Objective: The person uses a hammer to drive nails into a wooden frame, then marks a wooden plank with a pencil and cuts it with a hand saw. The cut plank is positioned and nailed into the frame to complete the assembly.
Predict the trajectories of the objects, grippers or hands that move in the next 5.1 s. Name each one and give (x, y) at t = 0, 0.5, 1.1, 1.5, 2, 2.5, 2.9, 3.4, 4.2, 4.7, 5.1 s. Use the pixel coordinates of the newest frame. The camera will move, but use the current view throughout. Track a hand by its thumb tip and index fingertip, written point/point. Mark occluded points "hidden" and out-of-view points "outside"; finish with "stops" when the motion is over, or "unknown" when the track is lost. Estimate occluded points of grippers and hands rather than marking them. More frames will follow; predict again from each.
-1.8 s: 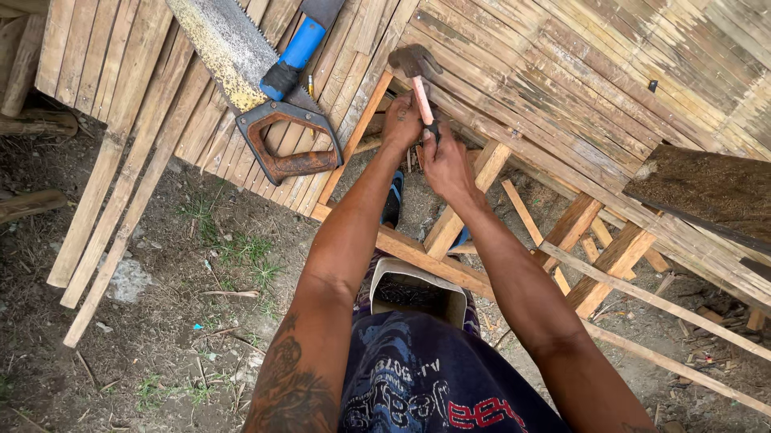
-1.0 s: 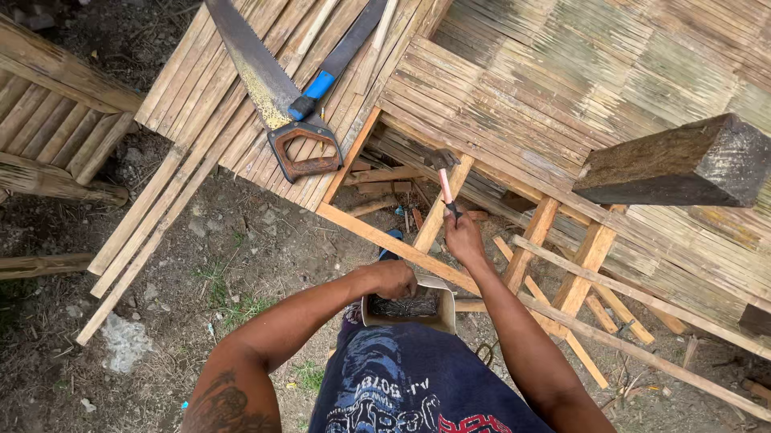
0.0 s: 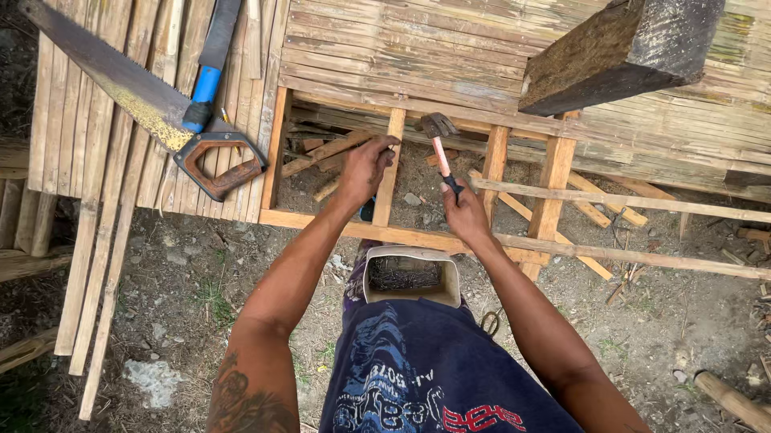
claw hammer: (441, 154) (445, 126) (440, 145) (433, 146) (457, 114) (442, 126) (467, 170) (480, 181) (498, 189) (507, 162) (494, 139)
left hand: (391, 154)/(397, 139) (405, 109)/(400, 104) (394, 111)/(390, 83) (392, 108)/(387, 83) (395, 110)/(387, 84) (401, 105)/(389, 79) (391, 240)/(392, 242) (373, 260)/(368, 259) (407, 268)/(416, 269) (475, 121)/(475, 115) (475, 116)/(473, 110)
right hand: (443, 188)/(447, 192) (449, 156)/(449, 161) (445, 180)/(449, 185) (442, 175)/(445, 182) (440, 126)/(445, 129) (441, 160)/(447, 165) (459, 200)/(459, 211) (471, 209)/(469, 219) (487, 215)/(484, 228) (502, 192)/(499, 199) (494, 175)/(495, 177)

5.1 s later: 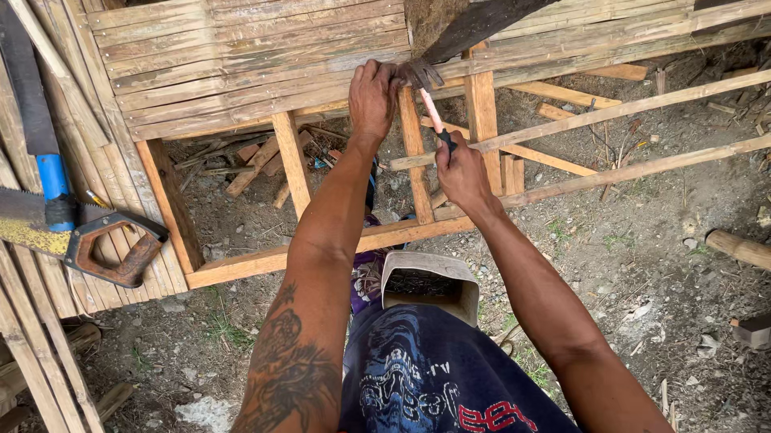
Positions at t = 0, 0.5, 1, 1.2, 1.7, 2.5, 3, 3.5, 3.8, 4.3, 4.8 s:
claw hammer: (430, 106) (576, 45) (575, 40) (542, 104) (430, 95) (455, 71) (468, 143) (493, 157) (495, 142) (480, 109) (482, 117)
left hand: (402, 81)/(398, 75) (456, 125)/(459, 81) (450, 112)/(458, 71) (449, 117)/(455, 74) (444, 109)/(461, 71) (408, 236)/(414, 226) (395, 255)/(390, 253) (449, 234)/(457, 223) (453, 91)/(452, 84) (455, 76)/(452, 71) (440, 80)/(436, 76)
right hand: (443, 149)/(447, 147) (519, 55)/(530, 69) (516, 63)/(528, 69) (498, 130)/(503, 130) (445, 140)/(449, 127) (455, 119)/(458, 113) (472, 175)/(473, 182) (491, 188)/(486, 192) (492, 172)/(485, 182) (486, 143)/(481, 142) (484, 143)/(485, 154)

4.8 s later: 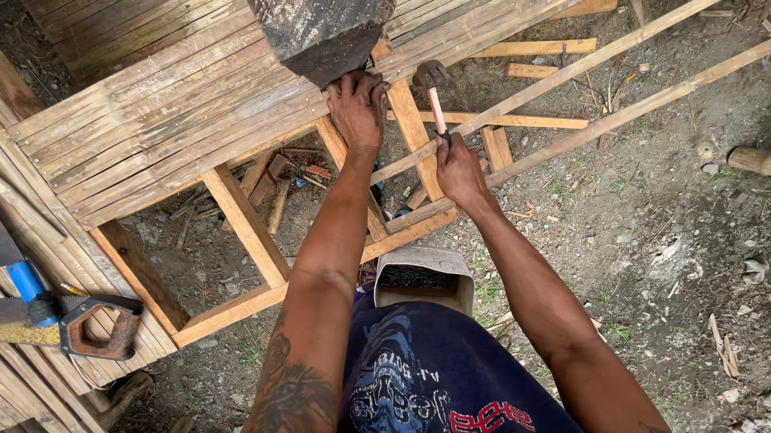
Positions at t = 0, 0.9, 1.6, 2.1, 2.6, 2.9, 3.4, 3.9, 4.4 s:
claw hammer: (436, 108) (438, 89) (451, 167) (372, 190) (313, 155) (316, 143) (316, 131) (305, 129) (255, 189)
long bamboo slat: (545, 84) (545, 84) (503, 117) (521, 128) (423, 101) (416, 92) (427, 81) (412, 93) (408, 104)
left hand: (384, 83)/(380, 80) (386, 91)/(384, 83) (409, 163)/(411, 137) (356, 217)/(334, 185) (419, 292)/(419, 292) (416, 275)/(415, 273) (412, 276)/(419, 257) (229, 193)/(221, 193) (231, 181)/(227, 181)
right hand: (442, 135)/(449, 144) (441, 131)/(443, 137) (446, 196)/(451, 187) (411, 192)/(385, 177) (352, 153)/(325, 141) (354, 149)/(328, 136) (364, 138)/(340, 129) (341, 136)/(334, 130) (280, 203)/(275, 189)

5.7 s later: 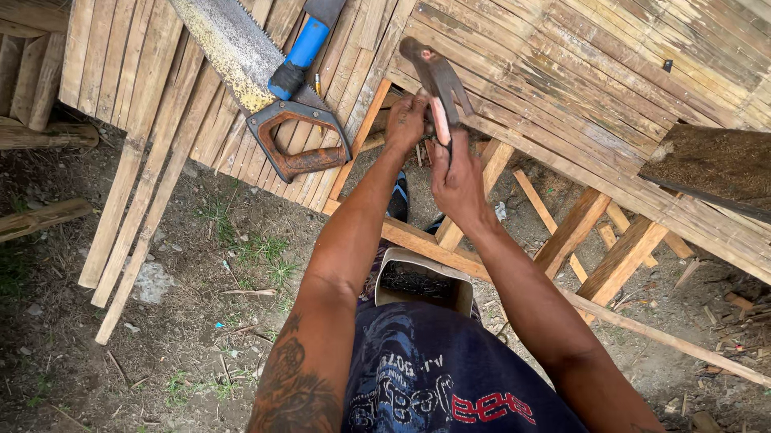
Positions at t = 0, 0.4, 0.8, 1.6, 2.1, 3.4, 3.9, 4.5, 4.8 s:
claw hammer: (441, 111) (421, 107) (433, 98) (417, 297) (471, 258) (491, 219) (496, 185) (482, 194) (512, 217)
long bamboo slat: (576, 172) (575, 175) (583, 206) stops
left hand: (420, 99)/(427, 114) (423, 98)/(431, 121) (427, 124)/(428, 130) (408, 327)/(403, 320) (428, 343)/(434, 327) (456, 150)/(466, 131) (454, 146)/(464, 121) (449, 150)/(462, 112) (435, 252)/(438, 253)
right hand: (431, 135)/(435, 118) (441, 127)/(445, 114) (439, 136)/(449, 134) (427, 324)/(435, 313) (470, 287)/(472, 278) (481, 245)/(479, 245) (495, 217)/(494, 218) (487, 208)/(502, 198) (501, 244)/(497, 248)

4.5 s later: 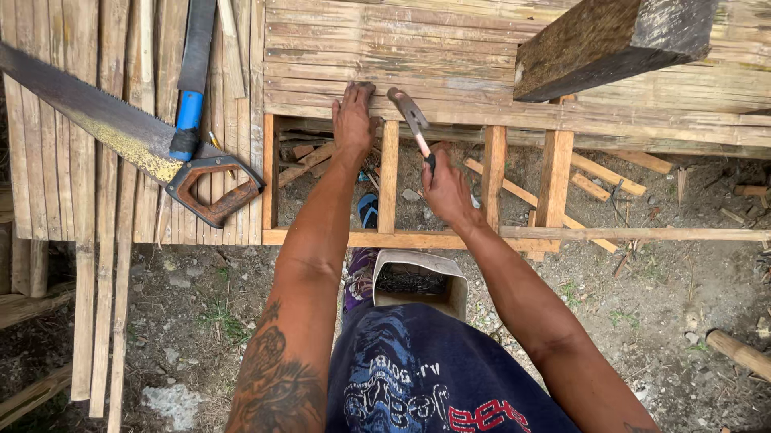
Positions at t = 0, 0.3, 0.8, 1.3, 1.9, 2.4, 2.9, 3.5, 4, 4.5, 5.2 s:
claw hammer: (419, 137) (456, 143) (487, 195) (507, 195) (516, 140) (500, 128) (509, 156) (506, 139) (517, 132) (507, 171) (520, 203)
left hand: (377, 117)/(369, 78) (408, 210)/(412, 210) (405, 269)/(400, 268) (468, 244)/(476, 242) (466, 108)/(463, 100) (465, 110)/(463, 102) (440, 108)/(430, 130) (438, 123)/(427, 142) (441, 114)/(430, 139) (461, 253)/(458, 252) (438, 279)/(441, 281)
right hand: (430, 146)/(441, 132) (458, 172)/(461, 179) (488, 227)/(487, 234) (503, 224)/(500, 230) (513, 174)/(508, 178) (503, 166)/(503, 173) (508, 195)/(508, 206) (508, 167)/(509, 175) (511, 162)/(513, 165) (504, 202)/(502, 208) (510, 234)/(504, 243)

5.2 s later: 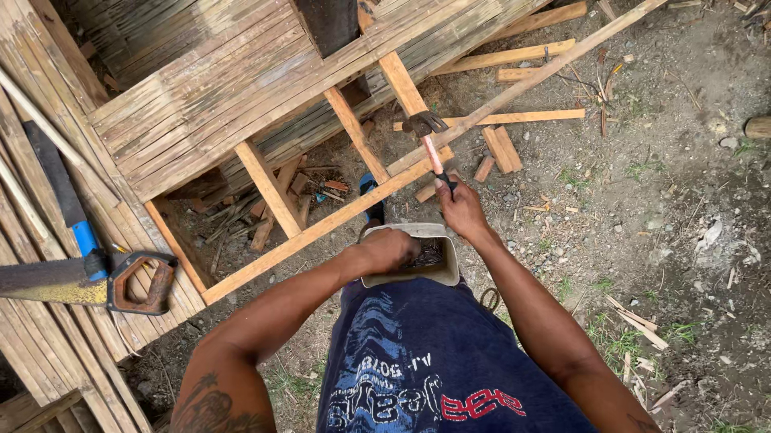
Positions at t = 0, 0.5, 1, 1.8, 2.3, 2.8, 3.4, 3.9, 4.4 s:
claw hammer: (431, 152) (420, 113) (400, 80) (429, 129) (417, 90) (436, 140) (366, 154) (339, 146) (328, 133)
long bamboo slat: (528, 84) (528, 84) (528, 84) (528, 84) (528, 84) (495, 73) (451, 100) (422, 93) (412, 85)
left hand: (409, 253)/(415, 254) (381, 75)/(380, 70) (372, 76)/(370, 68) (373, 92)/(366, 72) (372, 96)/(363, 73) (407, 163)/(405, 142) (330, 188)/(325, 168) (419, 270)/(429, 267) (431, 267)/(429, 267)
right hand: (438, 181)/(445, 191) (423, 143)/(427, 151) (406, 108)/(410, 119) (410, 112)/(410, 102) (419, 123)/(423, 132) (429, 167)/(434, 160) (401, 164)/(374, 142) (378, 146)/(351, 135) (360, 138)/(347, 130)

